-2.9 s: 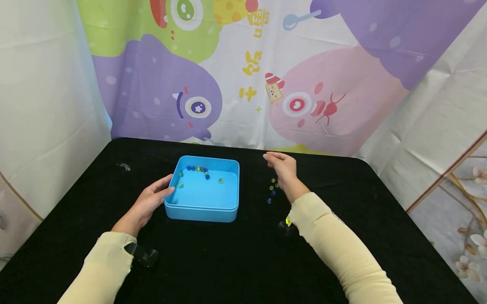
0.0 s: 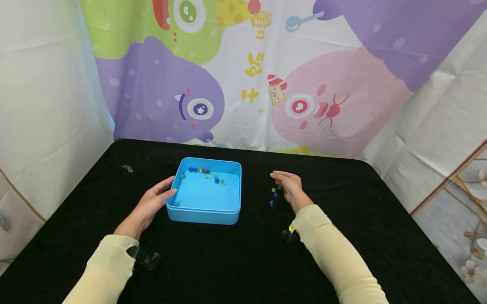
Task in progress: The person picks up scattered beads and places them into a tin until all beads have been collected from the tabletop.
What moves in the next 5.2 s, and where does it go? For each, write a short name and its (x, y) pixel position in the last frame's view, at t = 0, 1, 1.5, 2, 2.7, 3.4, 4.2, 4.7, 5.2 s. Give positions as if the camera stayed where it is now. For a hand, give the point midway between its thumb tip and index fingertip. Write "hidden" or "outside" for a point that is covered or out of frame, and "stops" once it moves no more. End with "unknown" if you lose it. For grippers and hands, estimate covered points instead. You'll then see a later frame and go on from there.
green glass bead: (272, 176) (259, 177) (249, 176) (237, 173) (218, 175) (184, 175) stops
right hand: (269, 171) (257, 173) (248, 172) (236, 169) (221, 170) (232, 171) (273, 177) (276, 183) (274, 186)

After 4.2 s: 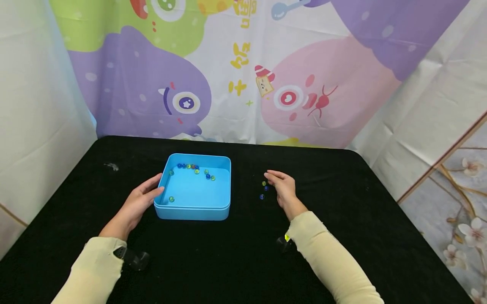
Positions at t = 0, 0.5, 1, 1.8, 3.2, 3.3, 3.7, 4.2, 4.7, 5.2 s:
green glass bead: (269, 180) (269, 180) (269, 182) (260, 174) (204, 176) (204, 177) (176, 206) (176, 206) hidden hidden
right hand: (263, 172) (266, 177) (265, 180) (259, 169) (209, 166) (207, 167) (213, 167) (236, 167) (257, 172) (261, 181)

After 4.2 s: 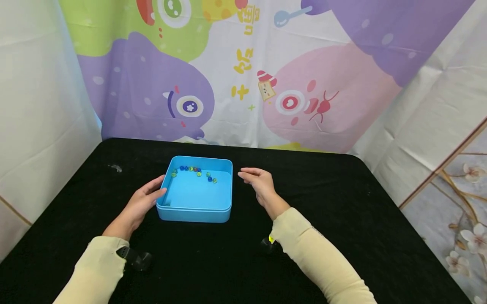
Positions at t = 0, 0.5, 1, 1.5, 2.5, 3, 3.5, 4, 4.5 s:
blue glass bead: (267, 192) (267, 192) (267, 192) (266, 192) (239, 170) (210, 169) (163, 207) stops
right hand: (238, 170) (259, 175) (262, 184) (262, 189) (240, 165) (215, 163) (210, 164) (236, 168) (259, 174)

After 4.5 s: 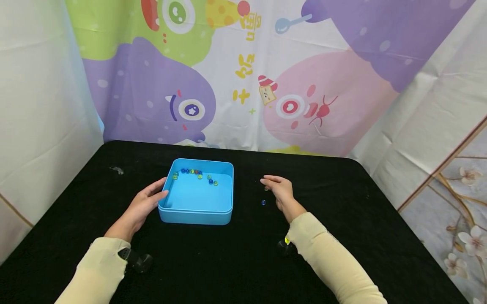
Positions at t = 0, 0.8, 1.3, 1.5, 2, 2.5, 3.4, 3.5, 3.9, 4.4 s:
yellow-green glass bead: (266, 188) (265, 189) (263, 181) (258, 173) (230, 152) (202, 147) (172, 190) stops
right hand: (260, 177) (261, 186) (261, 177) (256, 169) (229, 150) (205, 145) (244, 155) (247, 159) (253, 174) (255, 191)

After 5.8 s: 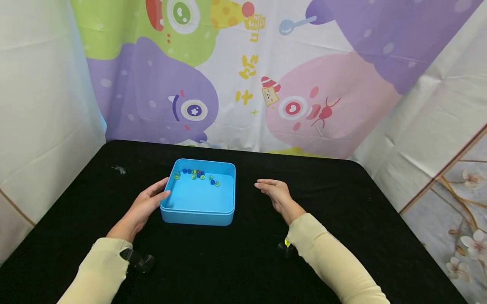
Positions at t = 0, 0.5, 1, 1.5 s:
blue glass bead: (256, 185) (243, 174) (229, 164) (212, 159)
right hand: (254, 181) (241, 169) (228, 161) (213, 156)

